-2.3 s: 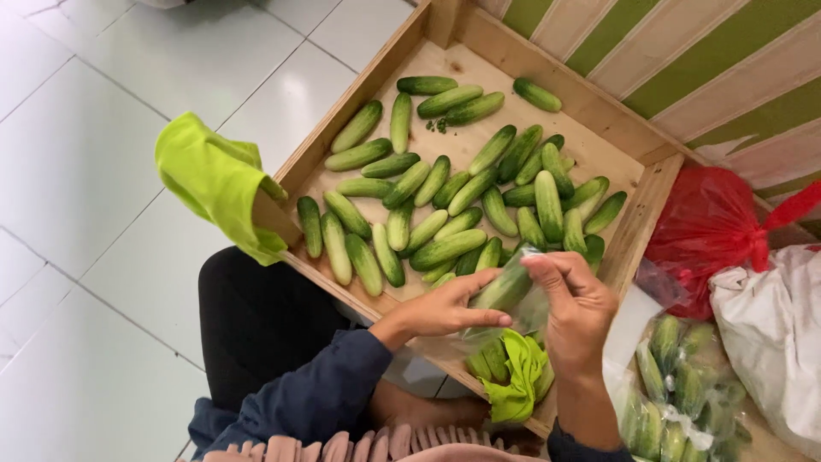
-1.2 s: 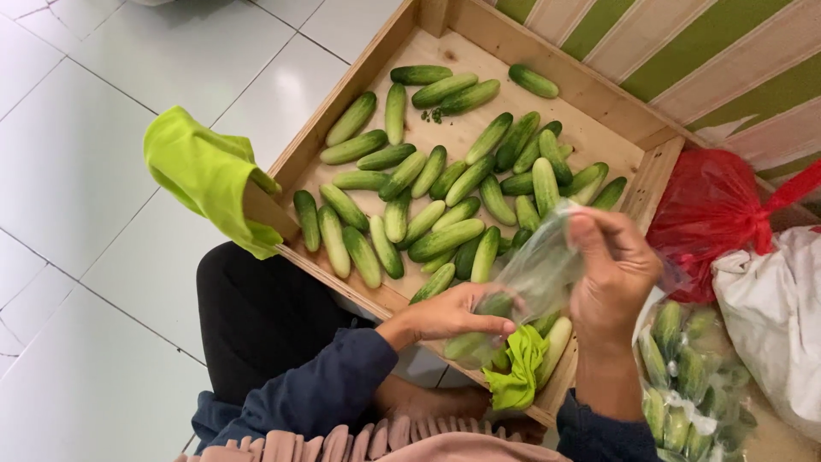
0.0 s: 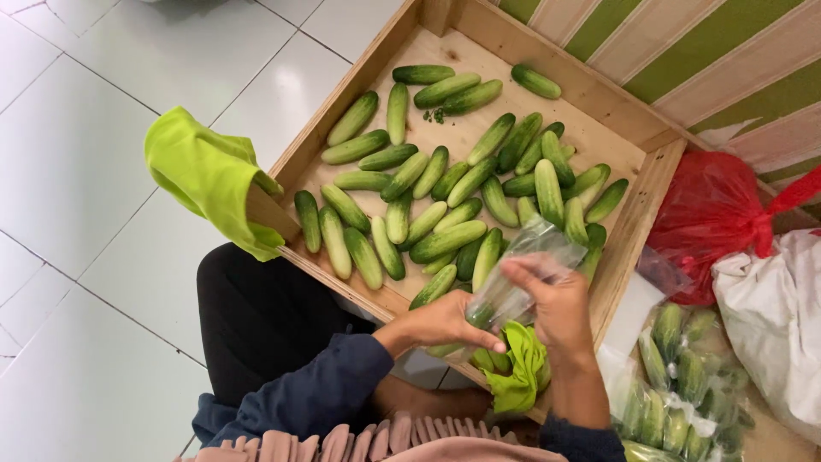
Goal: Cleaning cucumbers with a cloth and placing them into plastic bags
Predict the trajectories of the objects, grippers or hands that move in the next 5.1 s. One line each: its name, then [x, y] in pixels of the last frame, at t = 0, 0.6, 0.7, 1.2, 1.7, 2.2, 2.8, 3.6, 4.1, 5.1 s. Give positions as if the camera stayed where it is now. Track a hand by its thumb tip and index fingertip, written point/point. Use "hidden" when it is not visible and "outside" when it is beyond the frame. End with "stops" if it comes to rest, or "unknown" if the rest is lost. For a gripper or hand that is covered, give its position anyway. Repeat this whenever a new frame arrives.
clear plastic bag: [511, 285] [502, 309] [503, 308] [492, 312] [493, 295] [495, 313] [491, 303] [477, 305] [455, 315] [452, 319]
small green cucumber: [462, 331] [449, 354] [444, 354] [444, 353] [450, 341] [449, 352] [443, 340] [430, 331] [407, 328] [415, 322]
left hand: [498, 353]/[496, 336] [506, 333]/[496, 352] [505, 328]/[493, 350] [496, 324]/[482, 345] [490, 299]/[483, 320] [501, 327]/[488, 349] [493, 313]/[489, 334] [481, 306]/[473, 325] [471, 322]/[445, 338] [465, 309]/[446, 332]
right hand: [500, 263]/[507, 261] [525, 260]/[529, 259] [542, 257]/[545, 255] [486, 294]/[490, 285] [575, 262]/[570, 240] [534, 265]/[536, 265] [494, 277]/[495, 275] [540, 315]/[512, 272] [518, 301]/[502, 291] [497, 324]/[489, 322]

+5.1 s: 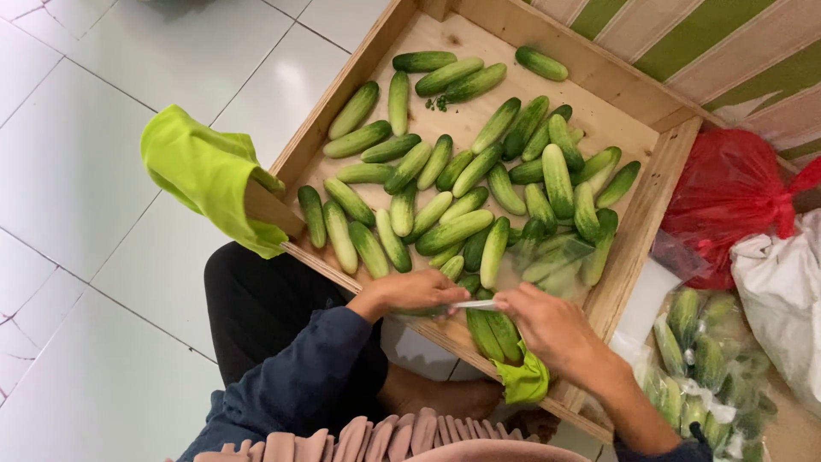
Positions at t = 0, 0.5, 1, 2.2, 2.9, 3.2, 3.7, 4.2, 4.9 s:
clear plastic bag: [455, 305] [468, 288] [475, 292] [466, 298] [462, 297] [463, 301] [477, 289] [469, 297] [555, 309]
small green cucumber: [418, 309] [451, 308] [458, 311] [454, 305] [452, 303] [455, 309] [455, 307] [454, 306] hidden
left hand: [468, 294]/[450, 318] [484, 281]/[488, 263] [485, 274]/[489, 268] [486, 277]/[481, 276] [481, 284]/[483, 278] [483, 291]/[482, 280] [481, 280]/[483, 272] [487, 283]/[490, 266] [555, 295]/[554, 296]
right hand: [501, 309]/[494, 307] [502, 272]/[490, 277] [492, 287]/[495, 278] [492, 288]/[500, 268] [486, 283]/[505, 248] [482, 284]/[485, 273] [484, 286]/[484, 266] [489, 279]/[493, 270] [544, 302]/[555, 288]

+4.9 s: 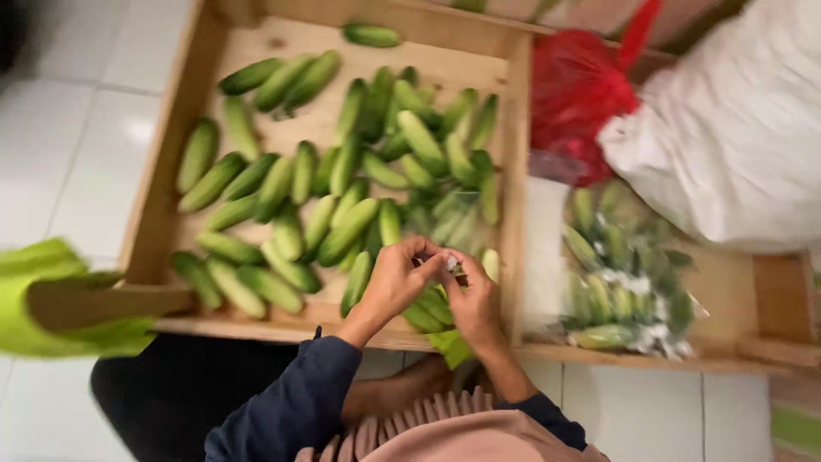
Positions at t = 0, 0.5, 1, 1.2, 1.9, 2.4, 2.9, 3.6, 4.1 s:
clear plastic bag: [452, 269] [624, 302] [649, 272] [639, 266] hidden hidden hidden hidden hidden
small lime green cloth: [452, 345] [452, 345] [452, 345] [452, 345] [452, 345] [450, 326] [450, 334] [371, 297] [385, 302]
left hand: [445, 258]/[445, 259] [612, 295]/[621, 287] [625, 276]/[637, 260] [615, 271]/[633, 251] [488, 246]/[502, 237] [366, 264]/[377, 257] [424, 291]/[436, 283] [330, 272]/[339, 261] [355, 263]/[344, 246]
right hand: [442, 268]/[446, 250] [634, 302]/[636, 296] [660, 289]/[668, 289] [638, 283]/[647, 278] [512, 269]/[516, 259] [470, 321]/[450, 301] [454, 331]/[454, 320] [390, 281]/[373, 274] [404, 321]/[389, 291]

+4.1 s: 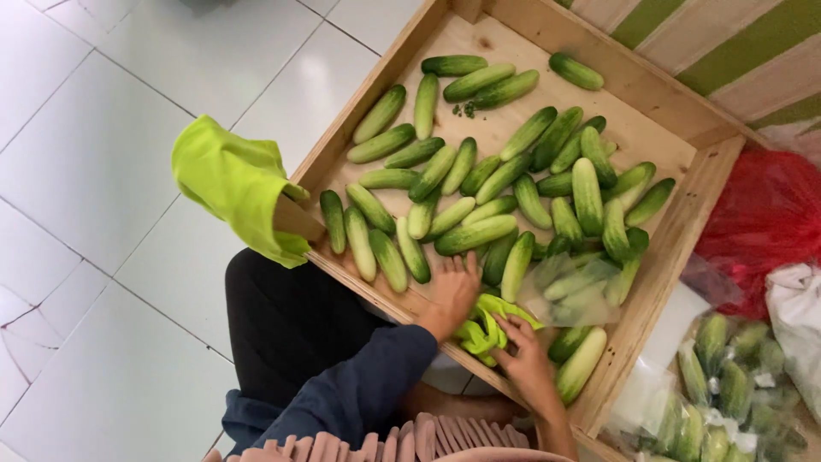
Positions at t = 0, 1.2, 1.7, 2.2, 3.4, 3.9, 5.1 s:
small lime green cloth: [493, 326] [519, 319] [532, 285] [541, 272] [595, 303] [505, 309] [579, 288]
green cucumber with pale tip: hidden hidden [529, 342] [505, 322] [530, 312] [493, 303] [499, 308]
left hand: [471, 273]/[469, 252] [488, 322]/[490, 283] [525, 364]/[533, 327] [510, 327]/[521, 302] [517, 343]/[522, 312] [497, 313]/[486, 319] [520, 295]/[526, 274]
right hand: [496, 350]/[494, 316] [542, 316]/[543, 293] [565, 272]/[567, 260] [513, 289]/[513, 264] [628, 301]/[612, 275] [521, 309]/[522, 324] [611, 279]/[594, 256]

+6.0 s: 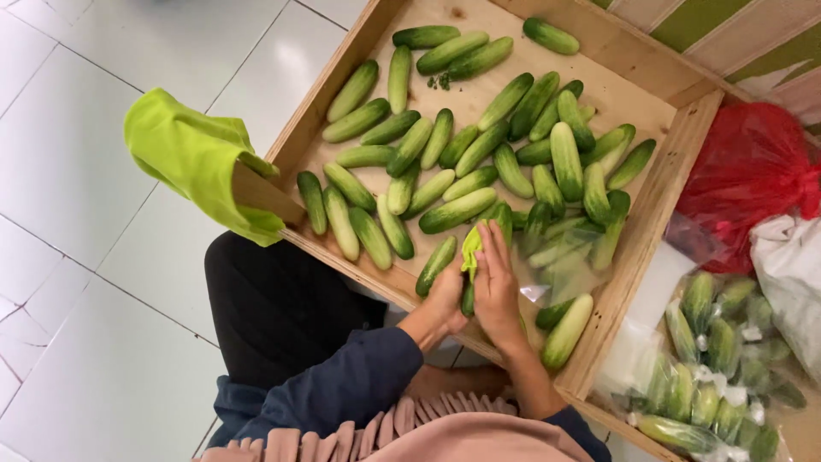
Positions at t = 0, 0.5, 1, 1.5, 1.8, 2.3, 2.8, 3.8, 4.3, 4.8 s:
small lime green cloth: [472, 250] [461, 257] [454, 270] [483, 254] [508, 257] [499, 283] [494, 288] [542, 263] [494, 231] [481, 241]
green cucumber with pale tip: [468, 290] [447, 279] [455, 293] [466, 309] [492, 307] [461, 310] [460, 312] [466, 275] [487, 290] [468, 292]
left hand: [450, 234]/[478, 235] [433, 227]/[451, 234] [446, 235]/[463, 242] [471, 265]/[483, 288] [485, 281]/[488, 253] [479, 284]/[491, 296] [484, 289]/[500, 297] [471, 246]/[490, 258] [492, 244]/[511, 249] [477, 255]/[491, 257]
right hand: [478, 256]/[478, 222] [453, 292]/[441, 269] [464, 278]/[463, 258] [478, 266]/[494, 239] [529, 254]/[516, 250] [503, 270]/[499, 275] [502, 274]/[495, 277] [565, 258]/[545, 249] [493, 239]/[500, 209] [475, 250]/[485, 212]

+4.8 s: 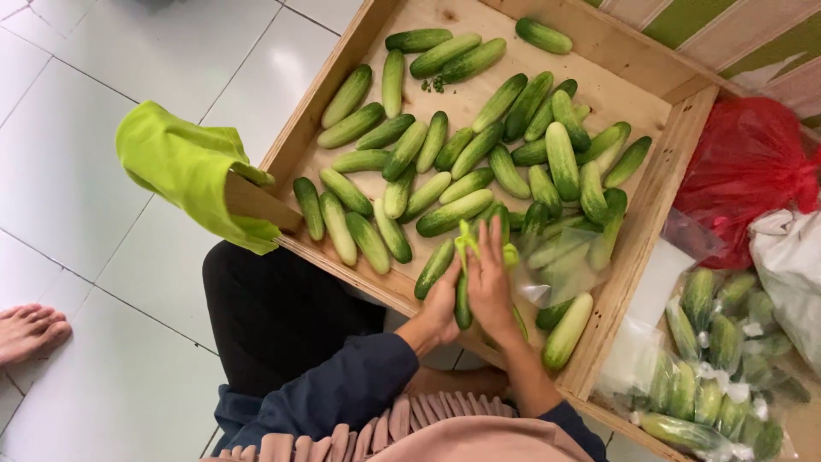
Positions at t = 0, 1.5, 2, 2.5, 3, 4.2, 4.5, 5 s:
small lime green cloth: [475, 244] [475, 238] [453, 247] [448, 247] [436, 263] [505, 267] [449, 272] [454, 266]
green cucumber with pale tip: [463, 295] [468, 290] [457, 294] [452, 294] [440, 304] [472, 279] [445, 296] [445, 296]
left hand: [472, 258]/[486, 259] [477, 272]/[485, 266] [470, 268]/[481, 262] [469, 259]/[482, 253] [439, 241]/[451, 227] [467, 264]/[496, 263] [473, 268]/[480, 266] [462, 274]/[465, 273]
right hand: [469, 253]/[477, 214] [477, 257]/[477, 241] [465, 246]/[463, 220] [460, 251]/[459, 219] [438, 277]/[445, 236] [507, 245]/[503, 258] [443, 284]/[438, 264] [449, 277]/[445, 250]

